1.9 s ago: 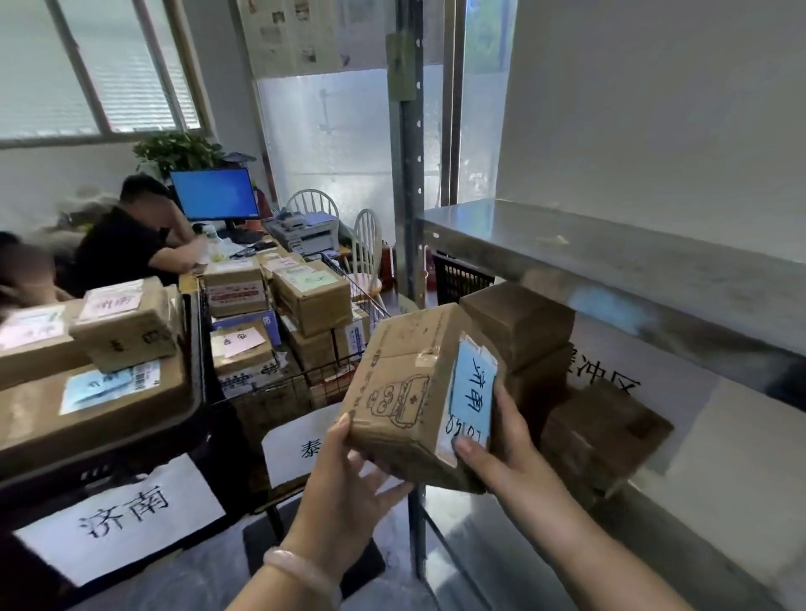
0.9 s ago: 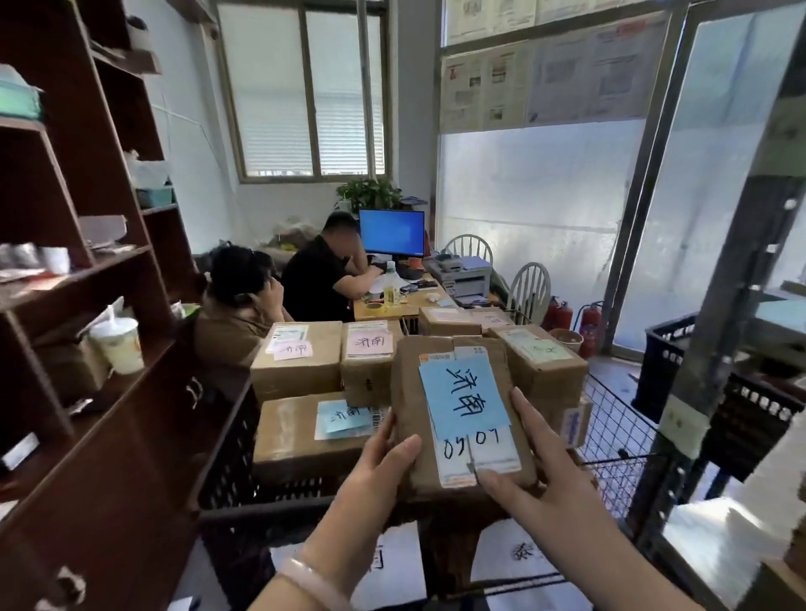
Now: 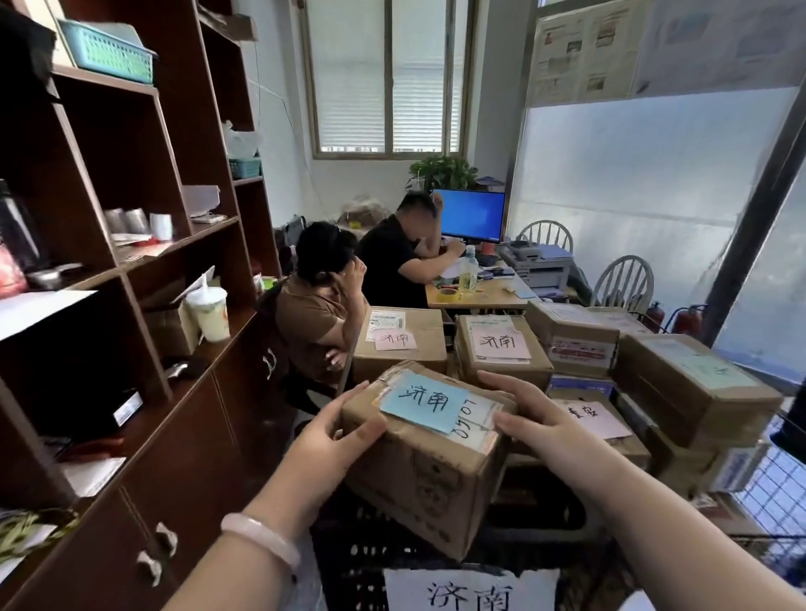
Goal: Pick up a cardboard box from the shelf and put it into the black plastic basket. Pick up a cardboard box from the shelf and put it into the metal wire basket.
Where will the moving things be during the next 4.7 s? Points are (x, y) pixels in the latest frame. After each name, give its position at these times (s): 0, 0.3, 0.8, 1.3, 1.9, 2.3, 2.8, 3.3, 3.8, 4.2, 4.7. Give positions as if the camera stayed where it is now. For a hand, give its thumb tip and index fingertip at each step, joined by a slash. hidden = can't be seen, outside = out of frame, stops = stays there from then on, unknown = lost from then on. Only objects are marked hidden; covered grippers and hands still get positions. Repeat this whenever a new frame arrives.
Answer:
cartoon-printed cardboard box with blue note: (426, 454) (463, 444) (530, 439) (520, 433) (527, 464) (526, 471) (527, 475) stops
left hand: (384, 420)/(369, 376) (445, 443)/(412, 371) (514, 467)/(485, 385) (501, 454)/(472, 380) (507, 448)/(467, 380) (507, 444)/(472, 384) (520, 461)/(465, 367) outside unknown
right hand: (490, 414)/(480, 375) (527, 395)/(523, 384) (577, 452)/(582, 399) (565, 437)/(565, 387) (578, 436)/(567, 397) (572, 421)/(558, 393) (567, 458)/(577, 381) outside unknown

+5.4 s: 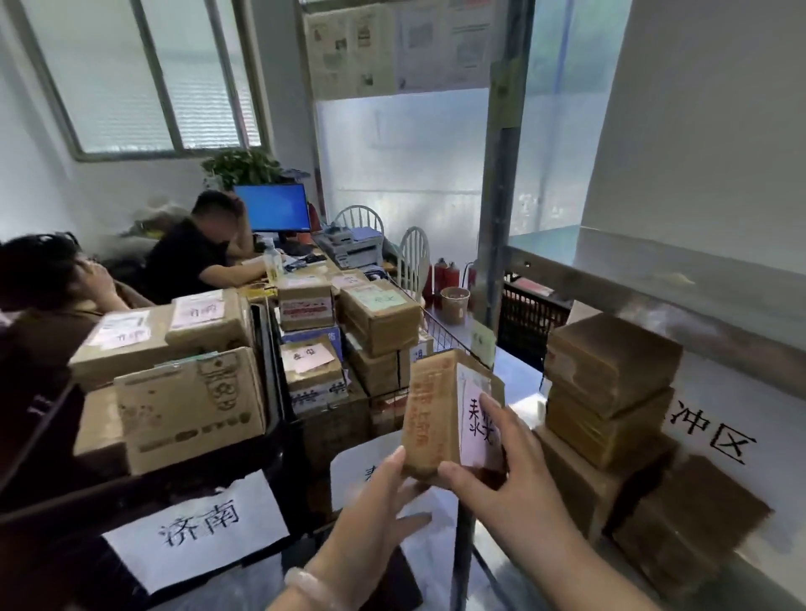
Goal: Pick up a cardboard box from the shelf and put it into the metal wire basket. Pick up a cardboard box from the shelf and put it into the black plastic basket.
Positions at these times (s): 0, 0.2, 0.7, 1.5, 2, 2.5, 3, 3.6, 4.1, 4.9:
small red-printed cardboard box with pink note: (453, 416) (411, 403) (310, 344) stops
narrow cardboard box with blue note and barcode: (690, 523) (690, 523) (690, 523) (690, 523) (690, 523) (700, 508) (684, 514) (481, 423) (373, 363) (39, 342)
left hand: (401, 440)/(430, 433) (346, 418)/(338, 392) (167, 320)/(172, 266) (382, 363)/(391, 307) (628, 474)/(633, 408) (743, 572)/(708, 488) (665, 516)/(644, 465) (434, 442)/(470, 437) (340, 402)/(322, 369) outside/(16, 342)
right hand: (443, 472)/(479, 390) (382, 443)/(415, 371) (273, 355)/(299, 324) (395, 393)/(420, 342) (669, 509)/(723, 463) outside (757, 558)/(785, 489) (524, 475)/(548, 404) (366, 418)/(389, 346) (115, 337)/(130, 278)

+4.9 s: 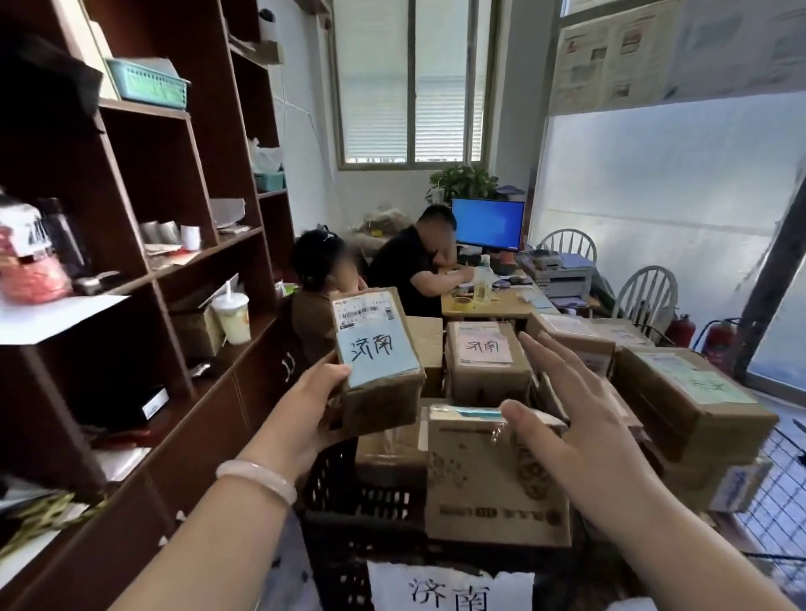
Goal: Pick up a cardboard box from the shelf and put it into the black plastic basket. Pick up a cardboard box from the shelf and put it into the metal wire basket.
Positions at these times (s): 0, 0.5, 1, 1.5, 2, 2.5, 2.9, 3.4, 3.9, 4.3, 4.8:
narrow cardboard box with blue note and barcode: (375, 359) (403, 374) stops
plain taped cardboard box with blue note: outside outside outside outside outside outside outside outside outside (753, 436) (605, 367)
left hand: (346, 365)/(356, 352) (379, 365)/(398, 372) (387, 363)/(391, 356) (408, 364)/(381, 324) (782, 539)/(780, 429) outside outside outside outside (751, 492)/(674, 431) (550, 357)/(540, 302)
right hand: (504, 410)/(518, 334) (518, 386)/(521, 335) (511, 391)/(518, 345) (514, 427)/(534, 362) (780, 595)/outside unknown

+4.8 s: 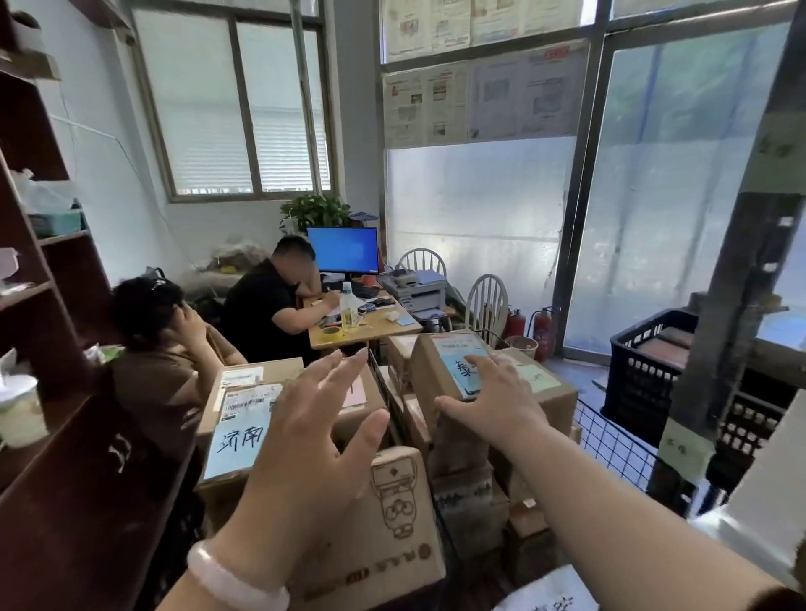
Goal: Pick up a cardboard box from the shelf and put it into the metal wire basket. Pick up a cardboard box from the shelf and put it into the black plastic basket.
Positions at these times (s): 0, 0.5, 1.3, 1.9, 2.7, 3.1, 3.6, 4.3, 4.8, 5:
yellowish cardboard box with pink note: outside outside outside outside (582, 456) (502, 406) (383, 374) (340, 295) (336, 340) (333, 348)
left hand: (383, 403)/(368, 345) (425, 429)/(414, 355) outside outside (642, 504)/(588, 479) (527, 467)/(468, 396) (386, 435)/(330, 352) (210, 374)/(193, 324) (199, 365)/(185, 333) (214, 353)/(201, 333)
right hand: (436, 398)/(467, 356) (450, 411)/(481, 352) outside outside (689, 554)/(707, 460) (554, 516)/(558, 401) (371, 485)/(391, 369) (314, 311)/(340, 265) (316, 345)/(330, 319) (312, 353)/(328, 333)

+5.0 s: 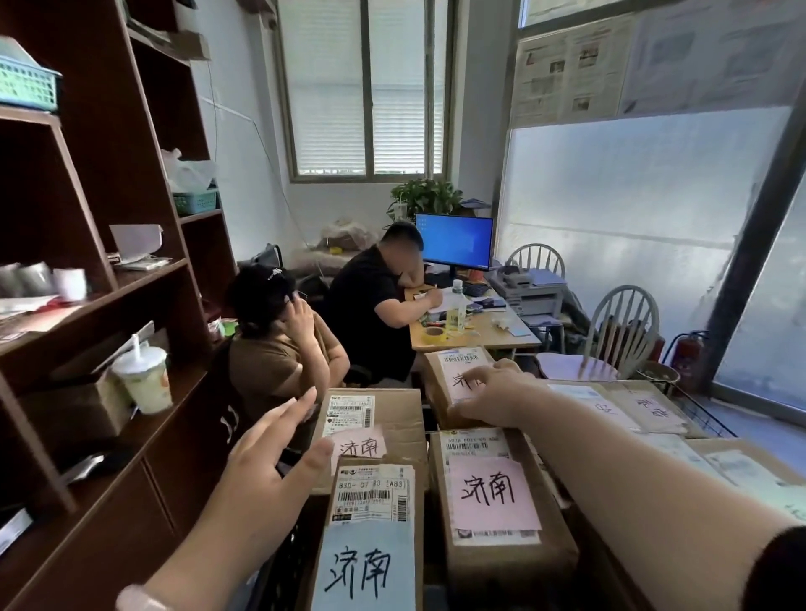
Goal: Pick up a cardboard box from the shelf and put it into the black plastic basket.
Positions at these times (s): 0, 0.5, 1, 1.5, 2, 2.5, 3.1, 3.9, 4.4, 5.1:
left hand: (335, 430)/(319, 387) (367, 449)/(351, 388) (571, 549)/(543, 408) unknown
right hand: (447, 407)/(462, 373) (456, 398)/(467, 380) (642, 565)/(650, 400) unknown

